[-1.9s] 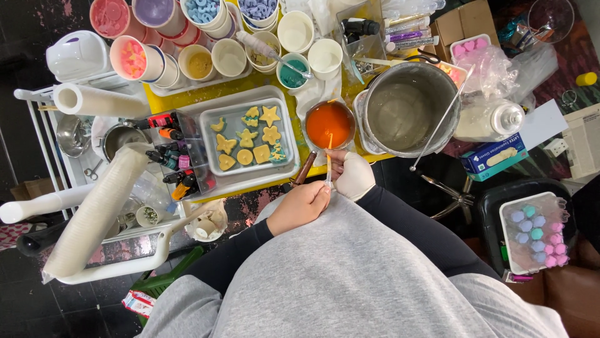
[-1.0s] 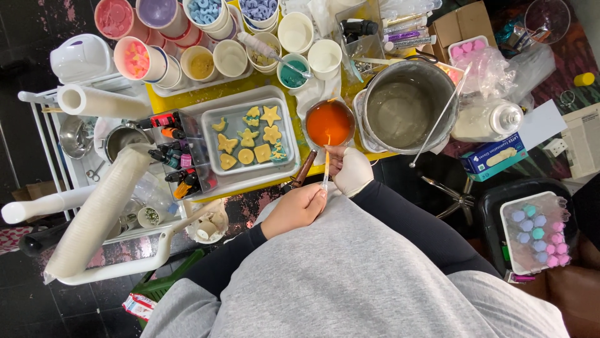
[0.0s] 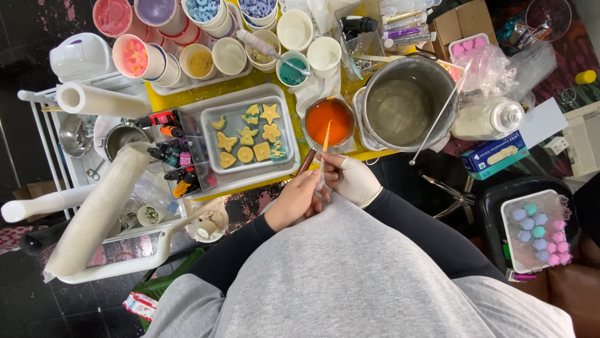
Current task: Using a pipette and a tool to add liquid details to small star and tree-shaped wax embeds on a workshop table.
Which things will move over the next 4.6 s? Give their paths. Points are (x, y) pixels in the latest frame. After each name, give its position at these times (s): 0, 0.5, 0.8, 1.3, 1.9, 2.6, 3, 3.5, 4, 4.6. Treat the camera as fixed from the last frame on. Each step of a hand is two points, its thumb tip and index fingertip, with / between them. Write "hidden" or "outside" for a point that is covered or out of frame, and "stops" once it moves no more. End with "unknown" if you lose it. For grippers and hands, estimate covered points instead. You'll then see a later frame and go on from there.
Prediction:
left hand: (316, 171)/(329, 181) (324, 175)/(326, 191) (325, 178)/(328, 192) (328, 184)/(328, 196) (331, 190)/(329, 202) (318, 177)/(326, 189) (317, 178)/(318, 192) (321, 180)/(320, 194) (321, 183)/(320, 196) (322, 185)/(321, 198)
right hand: (328, 154)/(320, 157) (327, 156)/(321, 160) (327, 153)/(322, 155) (328, 146)/(323, 150) (333, 140)/(334, 144) (327, 148)/(319, 153) (323, 151)/(317, 155) (327, 147)/(322, 149) (330, 142)/(325, 144) (333, 137)/(330, 139)

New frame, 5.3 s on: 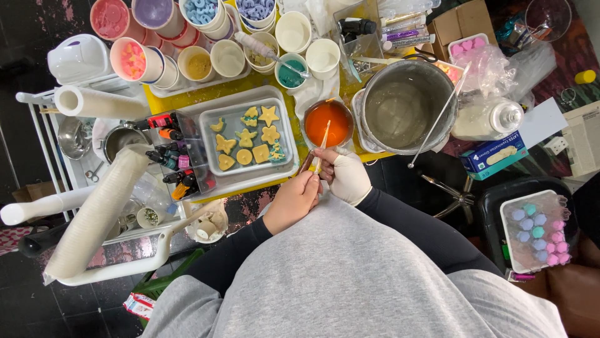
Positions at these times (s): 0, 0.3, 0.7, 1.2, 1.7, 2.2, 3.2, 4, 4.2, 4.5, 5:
clear plastic pipette: (321, 156) (319, 162) (321, 165) (323, 165) (323, 167) (322, 168) (321, 161) stops
left hand: (317, 177)/(319, 192) (316, 181)/(316, 195) (319, 185)/(319, 199) stops
right hand: (320, 150)/(322, 156) (320, 149)/(319, 153) (326, 144)/(324, 149) (329, 144)/(329, 147) (330, 142)/(332, 145) (331, 140)/(329, 143) (324, 150)/(322, 152) (331, 138)/(333, 140) (332, 138)/(335, 139) stops

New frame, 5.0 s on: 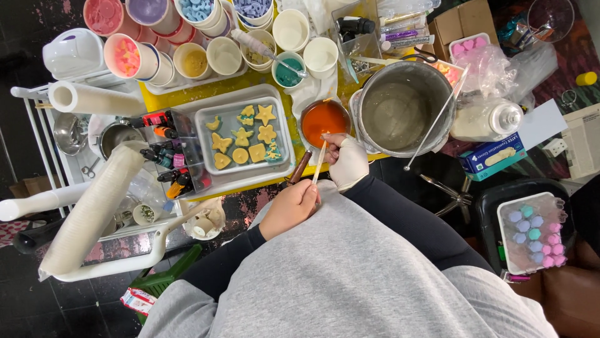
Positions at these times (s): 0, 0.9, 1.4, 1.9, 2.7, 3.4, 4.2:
clear plastic pipette: (319, 164) (292, 160) (298, 153) (297, 148) (298, 149) (294, 135) (308, 108)
left hand: (315, 188)/(316, 201) (290, 184)/(295, 199) (297, 174)/(299, 191) (295, 170)/(298, 187) (295, 173)/(296, 189) (297, 158)/(299, 171) (326, 137)/(310, 136)
right hand: (328, 135)/(335, 140) (321, 137)/(321, 140) (322, 149)/(323, 146) (325, 148)/(319, 141) (320, 148)/(326, 149) (321, 149)/(324, 132) (326, 155)/(328, 142)

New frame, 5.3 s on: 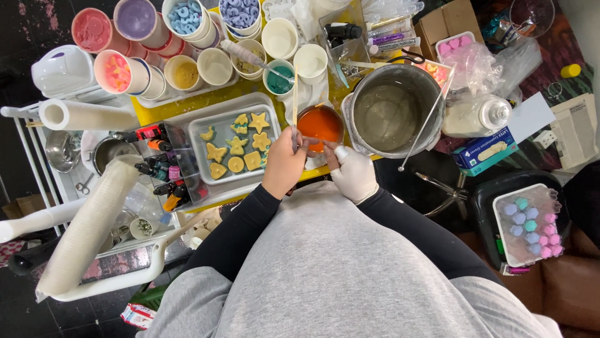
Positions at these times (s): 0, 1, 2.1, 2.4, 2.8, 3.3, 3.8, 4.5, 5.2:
clear plastic pipette: (294, 118) (275, 130) (336, 155) (334, 154) (335, 161) (334, 159) (336, 156) stops
left hand: (308, 140)/(301, 145) (300, 154)/(296, 158) (267, 169)/(261, 160) (267, 177)/(256, 155) (264, 178)/(271, 158) (267, 180)/(273, 167) (272, 179)/(268, 145) (279, 176)/(251, 140) (278, 178)/(268, 148)
right hand: (325, 151)/(325, 144) (326, 152)/(328, 146) (341, 174)/(342, 167) (336, 169)/(340, 164) (334, 173)/(339, 166) (333, 174)/(340, 166) (337, 169)/(342, 161) (347, 165)/(344, 162) (342, 164)/(338, 162)

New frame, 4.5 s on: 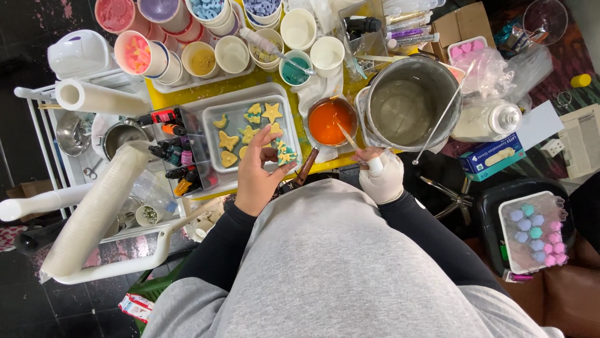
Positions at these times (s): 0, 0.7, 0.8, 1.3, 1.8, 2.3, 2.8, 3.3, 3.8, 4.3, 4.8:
left hand: (294, 164)/(268, 125) (291, 167)/(284, 136) (293, 164)/(286, 134) (275, 161)/(284, 132) (281, 153)/(284, 124) (288, 152)/(284, 118) (269, 147)/(256, 128) (265, 140)/(256, 131) (267, 144)/(256, 135) (270, 141)/(254, 131) (273, 141)/(255, 123)
right hand: (361, 157)/(359, 153) (356, 156)/(353, 153) (356, 155)/(354, 153) (355, 157)/(356, 154) (356, 156)/(357, 153) (356, 156)/(355, 153) (359, 156)/(356, 152) (355, 156)/(358, 151) (350, 158)/(355, 150) stops

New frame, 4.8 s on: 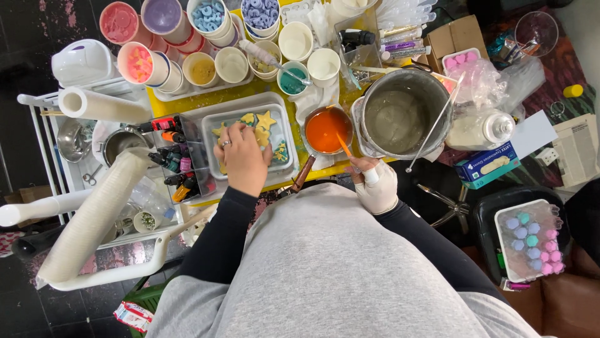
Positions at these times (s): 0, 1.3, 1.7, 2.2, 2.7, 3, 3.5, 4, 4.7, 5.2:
clear plastic pipette: (350, 155) (353, 157) (374, 157) (405, 134) (397, 144) (396, 149) (394, 152) (395, 152) (392, 153) (387, 155)
yellow flower-shaped wax embed: (262, 137) (294, 146) (304, 141) (318, 154) (315, 158) (322, 163) stops
left hand: (270, 149)/(253, 132) (305, 160)/(294, 135) (317, 154)/(306, 126) (329, 170)/(320, 140) (328, 175)/(316, 142) (335, 180)/(322, 150) stops
right hand: (345, 169)/(353, 160) (357, 169)/(359, 162) (379, 179)/(388, 174) (474, 133)/(452, 128) (462, 143)/(444, 140) (452, 149)/(435, 145) (450, 158)/(436, 151) (452, 155)/(436, 150) (444, 153)/(430, 148) (436, 152)/(424, 148)

